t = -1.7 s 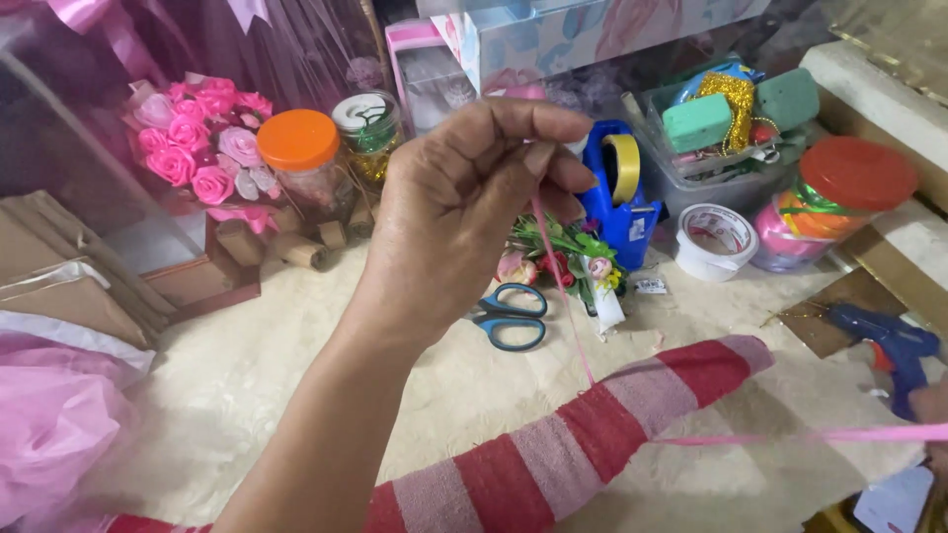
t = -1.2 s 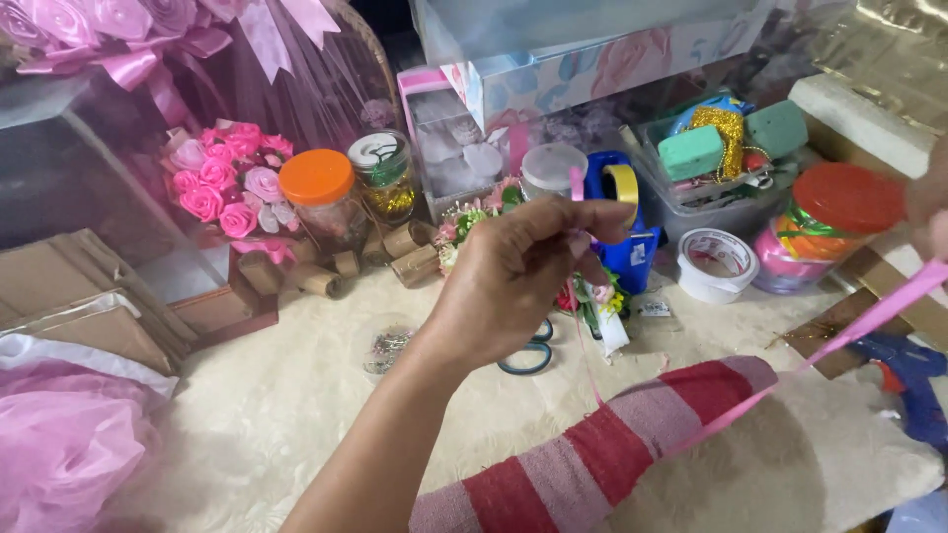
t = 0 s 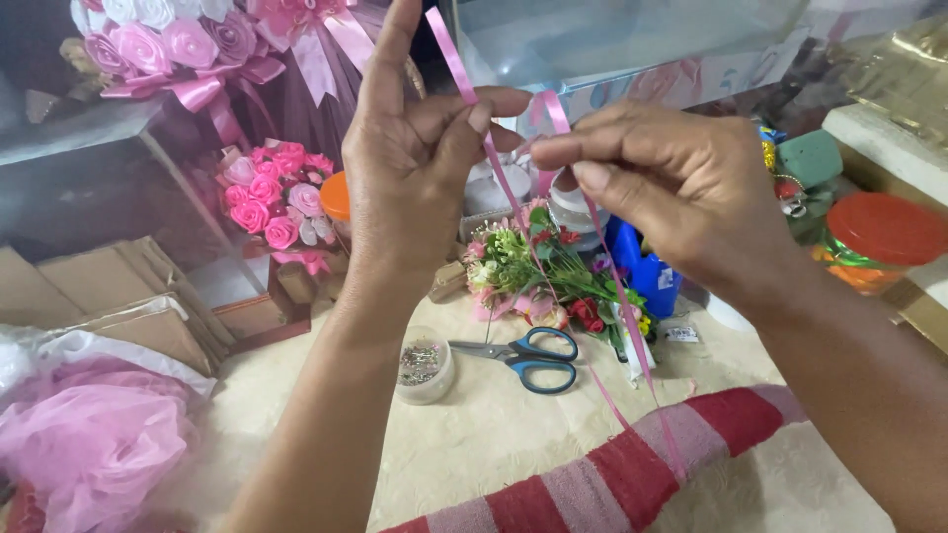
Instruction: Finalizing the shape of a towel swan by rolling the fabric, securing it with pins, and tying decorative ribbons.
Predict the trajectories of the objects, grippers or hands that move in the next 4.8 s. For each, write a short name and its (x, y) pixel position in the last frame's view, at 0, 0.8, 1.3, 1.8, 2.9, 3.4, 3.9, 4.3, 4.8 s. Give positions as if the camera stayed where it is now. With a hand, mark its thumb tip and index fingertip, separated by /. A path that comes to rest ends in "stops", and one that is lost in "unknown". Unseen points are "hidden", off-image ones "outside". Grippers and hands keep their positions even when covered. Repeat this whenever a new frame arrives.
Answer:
red and pink striped towel: (541, 500) (541, 500) (541, 500) (584, 513) (589, 503) (581, 483) stops
thin pink ribbon: (625, 308) (619, 318) (593, 280) (637, 298) (637, 412) (636, 410) (666, 423) (639, 414) (658, 444)
left hand: (485, 108)/(405, 1) (506, 108)/outside (507, 112)/(462, 23) (690, 464)/(662, 412) (664, 432)/(678, 462) (661, 422)/(671, 453) (659, 458)/(670, 453) (651, 462)/(656, 474) (667, 449)/(656, 475)
right hand: (577, 168)/(543, 148) (563, 178)/(528, 162) (557, 180)/(524, 187) (605, 147)/(569, 155) (671, 420)/(634, 406) (673, 473)/(677, 462) (678, 468)/(683, 472) (645, 435)/(644, 437) (720, 442)/(730, 441)

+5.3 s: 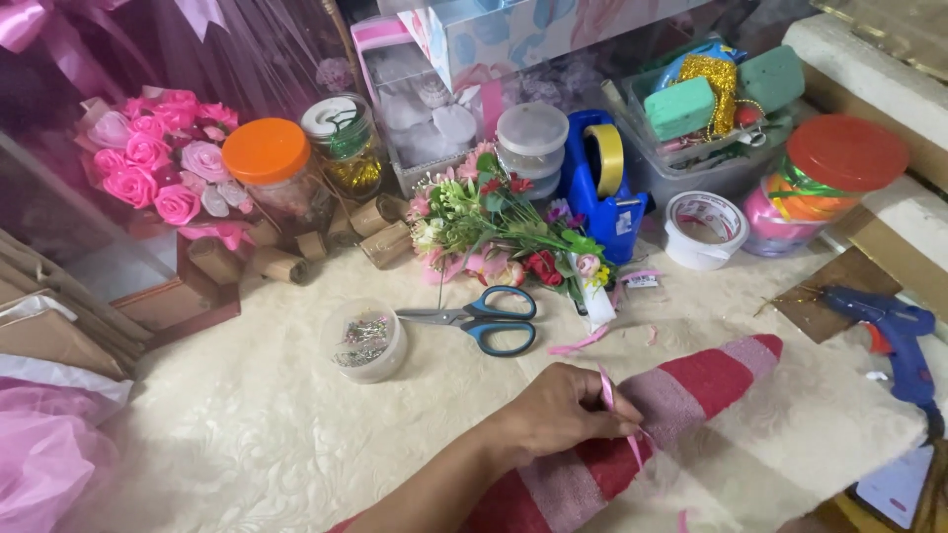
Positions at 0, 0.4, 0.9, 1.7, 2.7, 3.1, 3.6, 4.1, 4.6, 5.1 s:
thin pink ribbon: (619, 415) (627, 402) (634, 400) (629, 408) (634, 407) (631, 408) (632, 414) (630, 422) (638, 426) (641, 415)
left hand: (635, 428)/(638, 421) (616, 408)/(630, 415) (625, 388)/(637, 390) (628, 388)/(636, 388) (604, 389)/(617, 385) (587, 362)/(556, 396) (599, 344)/(596, 388) (609, 357)/(594, 396) (602, 350)/(618, 384) (635, 440)/(650, 409)
right hand: (796, 468)/(809, 457) (680, 406)/(665, 385) (637, 404)/(605, 379) (648, 390)/(647, 379) (835, 384)/(818, 416) (809, 420)/(775, 422) (708, 442)/(712, 449) (734, 464)/(756, 493) (747, 481)/(752, 502) (679, 397)/(692, 411)

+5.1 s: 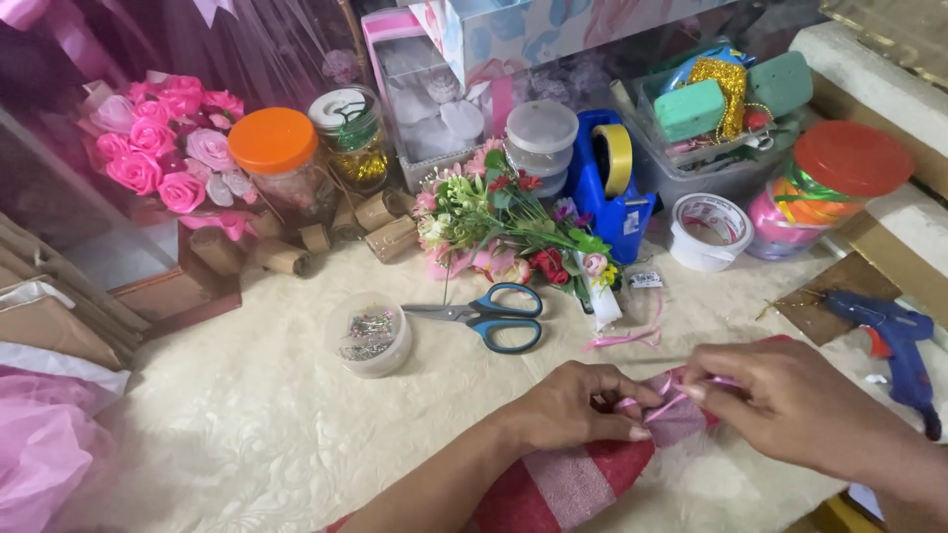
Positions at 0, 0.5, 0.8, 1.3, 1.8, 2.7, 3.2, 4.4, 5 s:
red and pink striped towel: (541, 489) (544, 468) (556, 468) (537, 473) (529, 480) stops
thin pink ribbon: (649, 409) (624, 388) (617, 392) (560, 456) (564, 426) (568, 419) (576, 419) (584, 422) (596, 405)
left hand: (644, 432)/(658, 402) (632, 409)/(624, 419) (625, 425)/(622, 429) (550, 465)/(566, 458) (556, 467)/(579, 461) (561, 467)/(584, 457) (570, 467)/(591, 459) (582, 467)/(597, 463) (605, 449)/(615, 442)
right hand: (687, 391)/(699, 405) (794, 339)/(779, 296) (740, 386)/(730, 311) (644, 401)/(619, 340) (689, 368)/(691, 293) (747, 382)/(758, 330) (763, 354)/(759, 305) (646, 430)/(610, 376) (701, 411)/(691, 411)

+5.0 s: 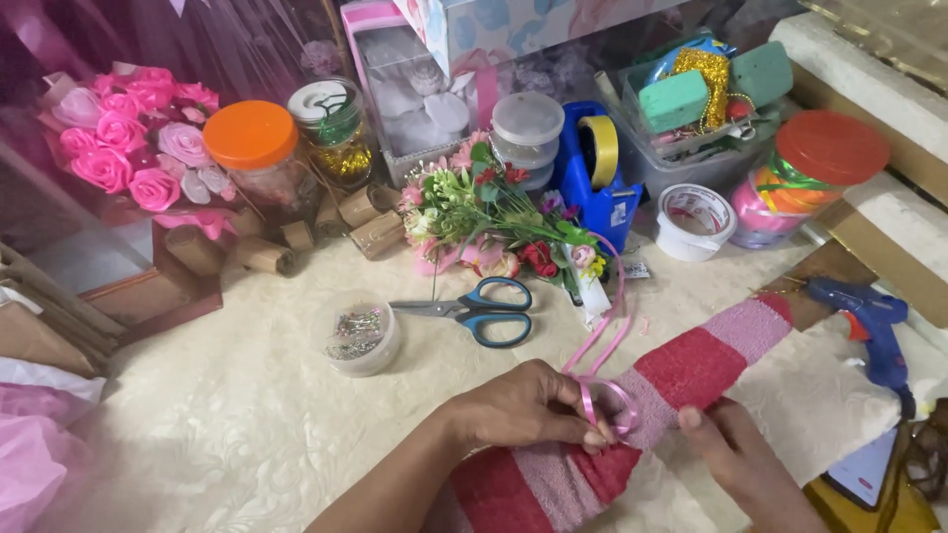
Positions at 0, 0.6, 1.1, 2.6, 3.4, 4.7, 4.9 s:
red and pink striped towel: (526, 486) (534, 489) (551, 486) stops
thin pink ribbon: (592, 403) (590, 395) (594, 388) (634, 376) (631, 380) (639, 387) (625, 388)
left hand: (602, 446)/(612, 438) (608, 430)/(617, 426) (613, 414)/(621, 409) (627, 437)/(651, 419) (619, 372)/(627, 373) (621, 382)/(620, 387) (620, 390)/(611, 387)
right hand: (693, 403)/(683, 403) (624, 406)/(622, 376) (641, 401)/(642, 398) (604, 328)/(611, 347) (625, 322)/(625, 338) (682, 406)/(692, 425) (670, 521)/(716, 514)

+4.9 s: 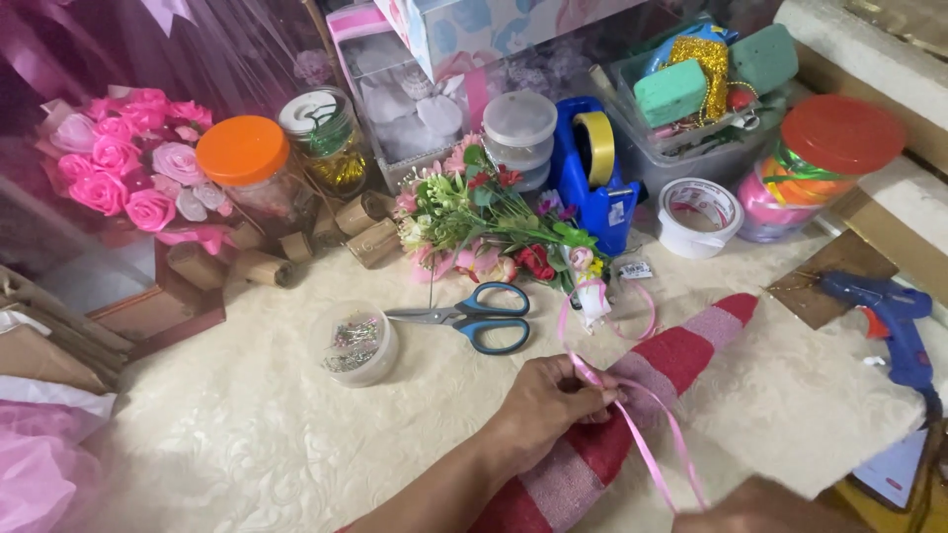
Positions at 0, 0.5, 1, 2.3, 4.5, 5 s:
red and pink striped towel: (541, 493) (541, 493) (541, 493) (541, 493) outside outside
thin pink ribbon: (622, 392) (606, 397) (601, 390) (614, 385) (623, 443) hidden
left hand: (616, 395)/(607, 391) (598, 405)/(611, 399) (586, 383)/(601, 382) (606, 401)/(616, 400) outside outside
right hand: (670, 529)/(719, 522) (630, 382)/(600, 388) (602, 386)/(602, 400) (693, 218)/(686, 225) (496, 359)/(469, 301) outside/(265, 530)

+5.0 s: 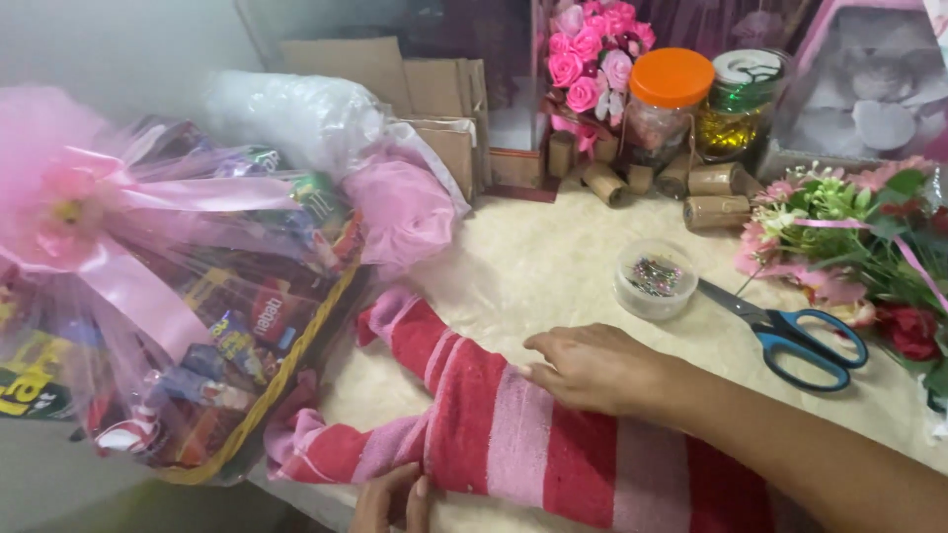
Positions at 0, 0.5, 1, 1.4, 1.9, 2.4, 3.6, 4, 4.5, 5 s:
red and pink striped towel: (555, 452) (538, 443) (539, 442) (535, 445) (567, 448) (640, 462) (607, 492) (603, 465) (609, 465) (615, 481)
left hand: (422, 480)/(418, 471) (419, 458)/(370, 429) (344, 392)/(380, 360) (395, 365)/(357, 335) (488, 411)/(447, 398) (577, 422)/(577, 381) (555, 515)/(591, 510) (499, 522)/(518, 497) (483, 405)/(496, 378) (520, 422)/(504, 375)
right hand: (520, 372)/(529, 350) (448, 364)/(439, 360) (446, 370)/(412, 355) (445, 366)/(432, 349) (578, 336)/(555, 313) (639, 377)/(608, 340) (501, 425)/(470, 362) (540, 385)/(499, 365) (543, 372)/(506, 365) (573, 390)/(532, 352)

